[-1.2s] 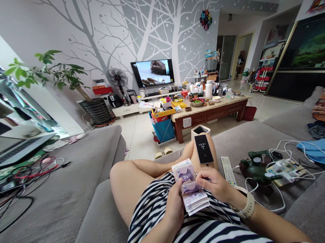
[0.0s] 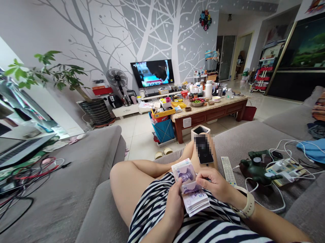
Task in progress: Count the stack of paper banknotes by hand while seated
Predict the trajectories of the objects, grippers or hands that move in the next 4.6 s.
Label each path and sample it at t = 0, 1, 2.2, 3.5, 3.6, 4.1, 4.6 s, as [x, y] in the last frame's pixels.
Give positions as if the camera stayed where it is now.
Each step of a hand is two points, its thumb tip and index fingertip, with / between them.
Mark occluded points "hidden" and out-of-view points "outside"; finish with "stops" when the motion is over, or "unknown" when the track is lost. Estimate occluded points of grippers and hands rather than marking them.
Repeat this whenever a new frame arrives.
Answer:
right hand: [196, 179]/[199, 189] [197, 182]/[199, 196] [195, 178]/[196, 183] [196, 172]/[203, 179] [196, 173]/[202, 178] [196, 178]/[196, 180] [196, 177]/[199, 184]

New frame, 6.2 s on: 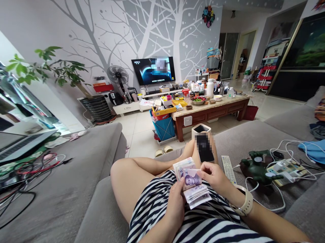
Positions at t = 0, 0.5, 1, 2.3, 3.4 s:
right hand: [196, 171]/[203, 178] [196, 175]/[198, 180] [196, 175]/[200, 180] [197, 176]/[200, 184] [196, 171]/[203, 177]

